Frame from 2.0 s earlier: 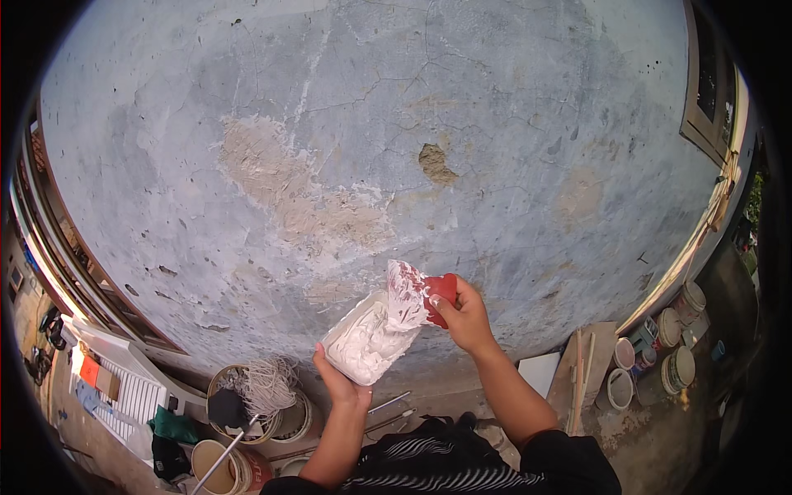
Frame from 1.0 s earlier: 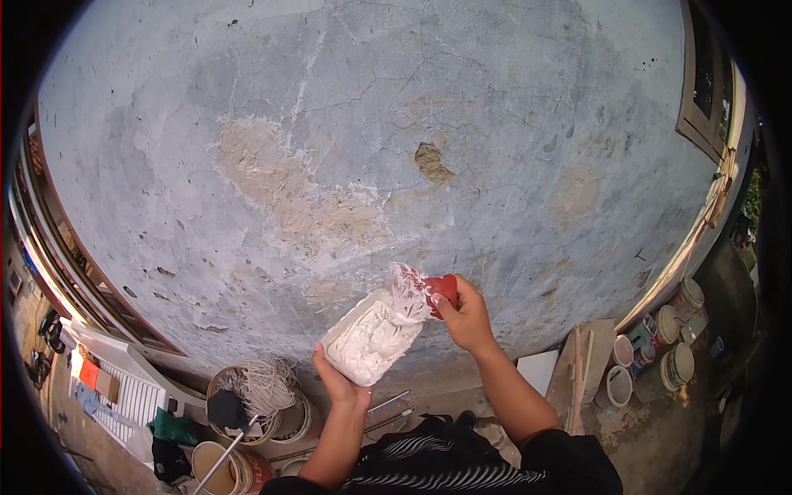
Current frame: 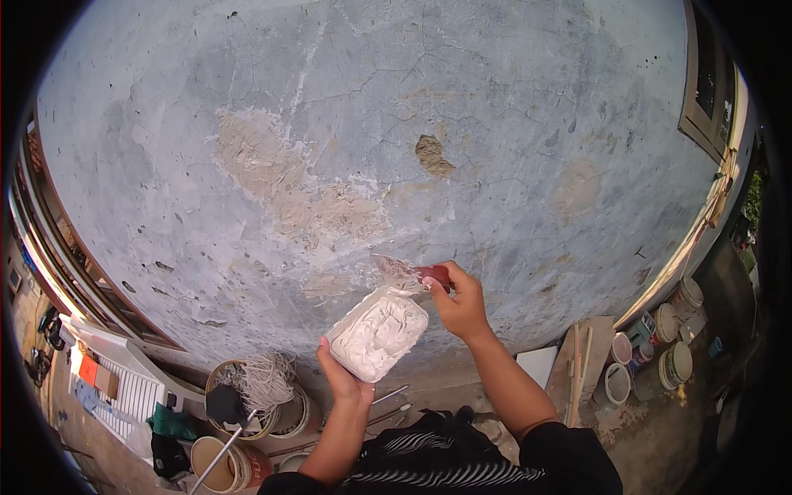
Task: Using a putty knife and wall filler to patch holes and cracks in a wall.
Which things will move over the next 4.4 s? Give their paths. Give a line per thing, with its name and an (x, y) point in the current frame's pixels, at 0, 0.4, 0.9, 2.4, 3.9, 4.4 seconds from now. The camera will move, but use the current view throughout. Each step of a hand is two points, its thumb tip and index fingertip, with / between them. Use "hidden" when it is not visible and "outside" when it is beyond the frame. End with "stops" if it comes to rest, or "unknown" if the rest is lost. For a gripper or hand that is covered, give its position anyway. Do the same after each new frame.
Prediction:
red putty knife: (415, 275) (413, 289) (426, 289) (418, 303) (442, 297) (450, 291)
right hand: (430, 280)/(431, 274) (432, 298)/(431, 290) (439, 299)/(439, 293) (428, 315)/(430, 310) (454, 308)/(452, 299) (466, 299)/(464, 286)

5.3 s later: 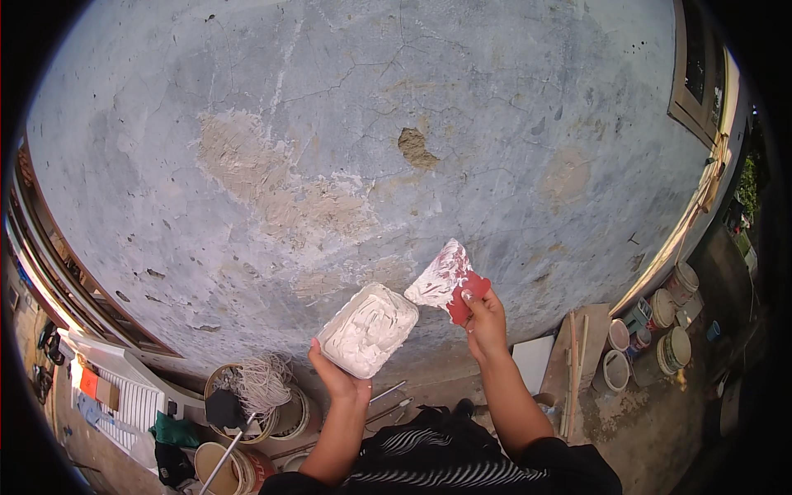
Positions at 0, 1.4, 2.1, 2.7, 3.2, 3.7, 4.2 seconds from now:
red putty knife: (450, 282) (482, 209) (396, 183) (401, 210) (470, 158) (456, 174) (476, 207)
right hand: (466, 292)/(463, 279) (488, 236)/(500, 233) (411, 213)/(410, 214) (423, 238)/(421, 238) (481, 175)/(483, 173) (465, 182)/(467, 190) (487, 219)/(489, 222)

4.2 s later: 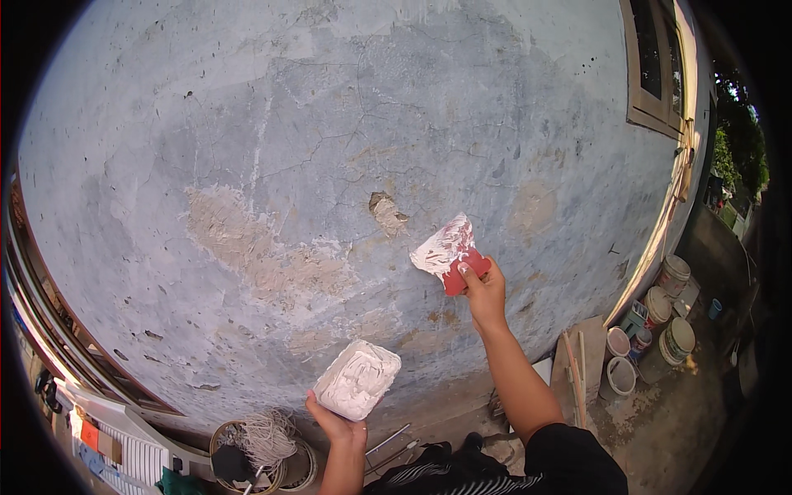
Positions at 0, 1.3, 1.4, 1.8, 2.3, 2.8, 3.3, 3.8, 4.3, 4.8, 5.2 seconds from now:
red putty knife: (452, 254) (347, 220) (342, 228) (339, 265) (411, 215) (445, 250) (421, 208) (393, 281) (435, 307) (397, 358) (372, 389)
right hand: (464, 263)/(466, 265) (353, 252)/(339, 230) (349, 260)/(335, 239) (360, 290)/(351, 275) (425, 223)/(422, 223) (459, 257)/(455, 254) (429, 237)/(425, 221) (393, 308)/(386, 294) (446, 320)/(443, 313) (414, 365)/(405, 355) (397, 396)/(386, 387)

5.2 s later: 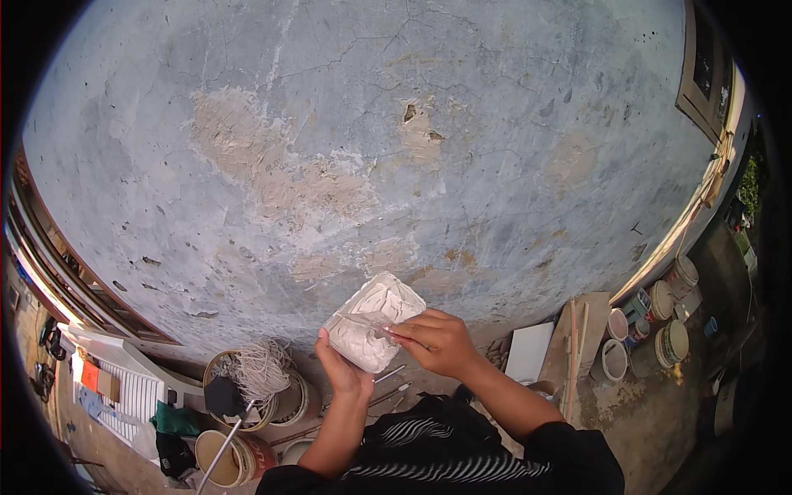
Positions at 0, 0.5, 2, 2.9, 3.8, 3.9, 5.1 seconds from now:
red putty knife: (376, 328) (419, 288) (382, 149) (452, 129) (476, 179) (481, 176) (456, 152)
rectangular tub of white filler: (374, 322) (369, 324) (352, 320) (354, 318) hidden hidden hidden
left hand: (318, 329)/(347, 309) (317, 328)/(347, 308) (297, 331)/(325, 306) (298, 330)/(326, 307) unknown
right hand: (402, 339)/(392, 328) (436, 294)/(429, 288) (389, 188)/(374, 173) (468, 146)/(463, 140) (491, 189)/(488, 183) (496, 188)/(493, 180) (474, 158)/(470, 155)

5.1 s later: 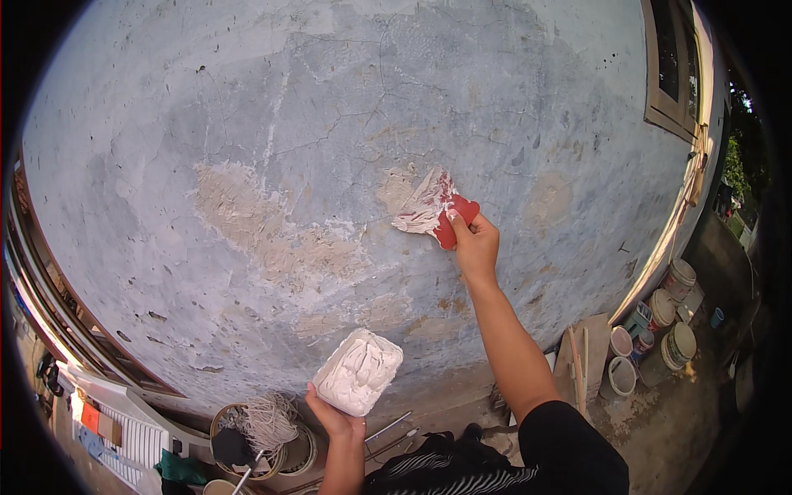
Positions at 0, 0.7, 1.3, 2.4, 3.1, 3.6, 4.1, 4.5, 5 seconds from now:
red putty knife: (436, 209) (444, 314) (385, 369) (445, 294) (379, 223) (383, 221) (414, 234) (391, 213) (407, 232)
rectangular tub of white filler: hidden (382, 363) (380, 371) (377, 370) (361, 373) stops
right hand: (452, 213)/(448, 211) (464, 324)/(461, 315) (403, 380)/(398, 373) (466, 299)/(459, 290) (397, 258)/(383, 249) (399, 256)/(385, 245) (427, 266)/(412, 257) (403, 249)/(388, 240) (420, 264)/(407, 255)

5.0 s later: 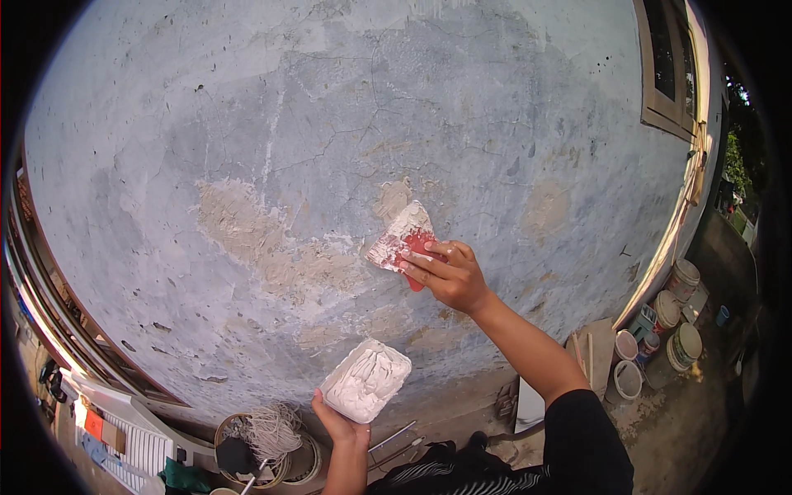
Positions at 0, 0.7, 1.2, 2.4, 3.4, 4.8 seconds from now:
red putty knife: (408, 244) (424, 210) (462, 243) (383, 241) (437, 227) (468, 228)
right hand: (422, 276)/(409, 266) (436, 220)/(434, 214) (476, 252)/(473, 246) (387, 270)/(377, 253) (450, 230)/(448, 227) (482, 231)/(480, 229)

